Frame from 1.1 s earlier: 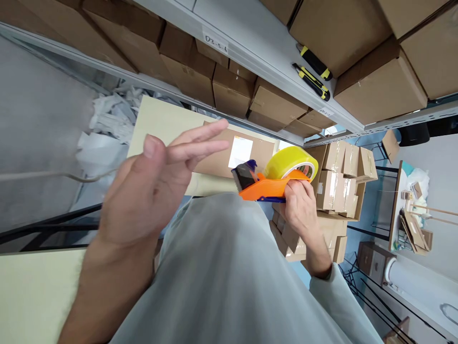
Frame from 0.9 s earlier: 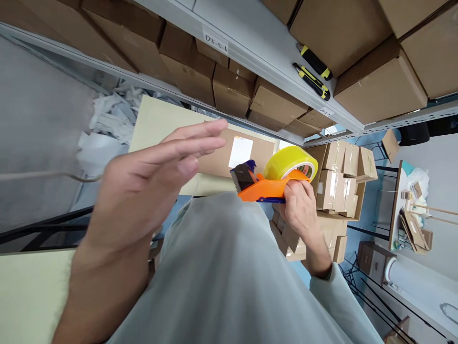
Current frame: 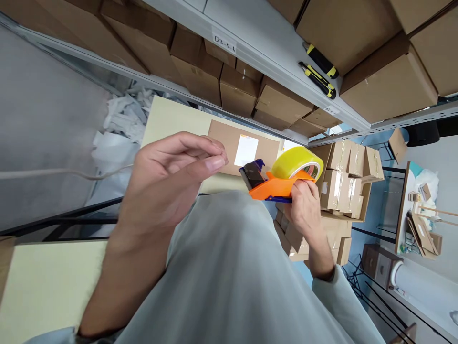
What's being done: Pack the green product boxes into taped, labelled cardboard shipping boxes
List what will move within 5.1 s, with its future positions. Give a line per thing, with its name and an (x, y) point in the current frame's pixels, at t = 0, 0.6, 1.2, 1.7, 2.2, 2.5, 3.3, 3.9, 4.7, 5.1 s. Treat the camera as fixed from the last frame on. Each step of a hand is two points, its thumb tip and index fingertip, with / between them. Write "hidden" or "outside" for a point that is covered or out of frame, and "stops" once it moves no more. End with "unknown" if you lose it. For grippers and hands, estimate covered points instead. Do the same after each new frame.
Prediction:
orange tape dispenser with yellow tape roll: (283, 178) (285, 179) (285, 180) (281, 177) (258, 160) (254, 164) stops
left hand: (231, 163)/(216, 157) (233, 168)/(218, 164) (237, 176)/(226, 160) (234, 173)/(233, 158) (227, 171)/(235, 163) (223, 171)/(238, 168) (234, 178)/(254, 176) (235, 173)/(249, 171) (229, 165)/(262, 153) (214, 158)/(254, 149)
right hand: (293, 194)/(281, 182) (294, 197)/(282, 186) (295, 197)/(284, 187) (287, 195)/(279, 185) (262, 175)/(257, 167) (256, 175)/(256, 164) (253, 180)/(258, 172) (255, 179)/(257, 172) (258, 162)/(255, 155) (258, 162)/(259, 156)

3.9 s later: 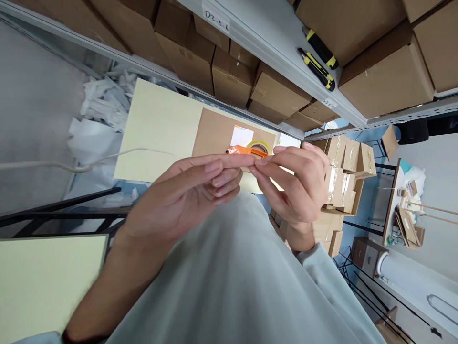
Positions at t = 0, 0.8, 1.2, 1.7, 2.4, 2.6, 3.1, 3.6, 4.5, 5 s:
orange tape dispenser with yellow tape roll: (250, 151) (250, 151) (250, 151) (250, 151) (250, 151) (250, 151) (250, 151) (250, 151) (237, 162) (188, 179)
left hand: (228, 161)/(244, 159) (221, 150)/(259, 139) (204, 140)/(250, 133) (71, 78)/(169, 92) unknown
right hand: (251, 169)/(253, 162) (253, 151)/(250, 143) (254, 150)/(255, 144) (192, 112)/(196, 113) unknown

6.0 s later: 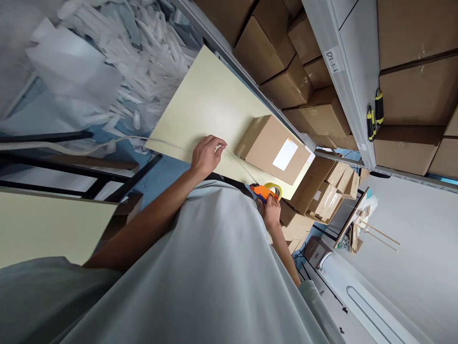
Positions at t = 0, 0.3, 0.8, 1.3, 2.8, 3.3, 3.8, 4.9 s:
orange tape dispenser with yellow tape roll: (266, 193) (264, 194) (231, 180) (235, 171) (254, 201) (280, 200) (276, 200) (288, 178)
cardboard shipping box with white label: (274, 150) (274, 150) (274, 150) (274, 150) (277, 157) (288, 167) (288, 167) (278, 159)
left hand: (223, 147)/(226, 148) (224, 147)/(228, 148) (238, 112)/(242, 114) (256, 112)/(262, 114) (280, 148)/(273, 131) (305, 171)/(307, 155) (296, 187)/(302, 173) (269, 196)/(276, 188)
right hand: (261, 200)/(265, 198) (259, 200)/(264, 197) (222, 188)/(231, 187) (221, 177)/(232, 180) (251, 210)/(254, 205) (282, 210)/(281, 206) (280, 209)/(279, 206) (295, 187)/(291, 184)

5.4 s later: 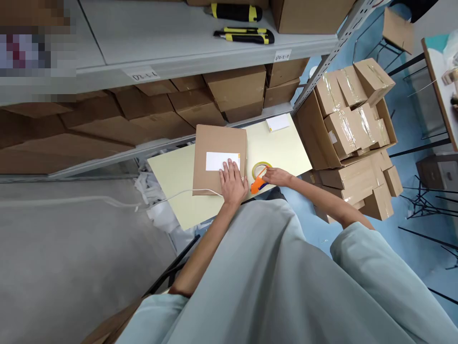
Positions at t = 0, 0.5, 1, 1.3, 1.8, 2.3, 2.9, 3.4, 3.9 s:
orange tape dispenser with yellow tape roll: (260, 178) (269, 162) (262, 141) (212, 58) (149, 7) (159, 6) stops
cardboard shipping box with white label: (220, 161) (220, 161) (219, 160) (205, 169) (205, 169) (213, 163) (222, 157) (223, 158) (220, 160)
left hand: (246, 177)/(235, 160) (247, 174)/(234, 160) (253, 155)/(238, 141) (223, 86)/(209, 51) (185, 83)/(179, 56) (209, 188)/(203, 180) (241, 177)/(234, 171) (241, 181)/(235, 172) (253, 182)/(231, 176)
right hand: (267, 178)/(265, 180) (268, 171)/(270, 166) (264, 144)/(268, 139) (219, 68)/(218, 56) outside (254, 148)/(252, 145) (257, 200)/(252, 195) (245, 186)/(243, 173) (239, 152)/(237, 137)

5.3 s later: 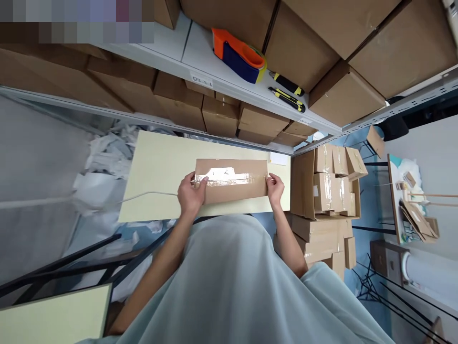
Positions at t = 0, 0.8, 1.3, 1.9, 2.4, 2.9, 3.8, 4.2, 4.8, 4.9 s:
cardboard shipping box with white label: (231, 181) (235, 181) (230, 180) (267, 199) (322, 193) (360, 194) (349, 189) stops
left hand: (206, 178)/(195, 173) (206, 180)/(197, 173) (211, 180)/(193, 170) (281, 197)/(273, 180) unknown
right hand: (268, 177)/(268, 174) (258, 186)/(262, 177) (256, 181)/(265, 180) (318, 229)/(320, 222) (386, 231)/(383, 227) (399, 225)/(400, 226) (382, 241)/(370, 234) (375, 322)/(364, 309) outside outside

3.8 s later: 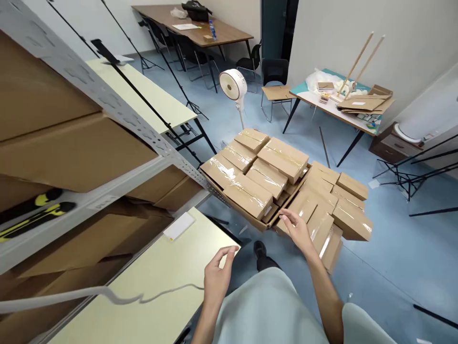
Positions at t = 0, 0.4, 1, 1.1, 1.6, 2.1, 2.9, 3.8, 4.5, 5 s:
left hand: (235, 247)/(236, 252) (291, 320)/(287, 313) outside outside outside outside (398, 137)/(394, 137) (386, 153)/(381, 154) (388, 150)/(383, 151) (395, 125)/(389, 126)
right hand: (283, 216)/(280, 212) (351, 330)/(340, 312) outside outside outside outside (423, 122)/(418, 126) (405, 129)/(397, 133) (401, 128)/(393, 133) (417, 107)/(409, 110)

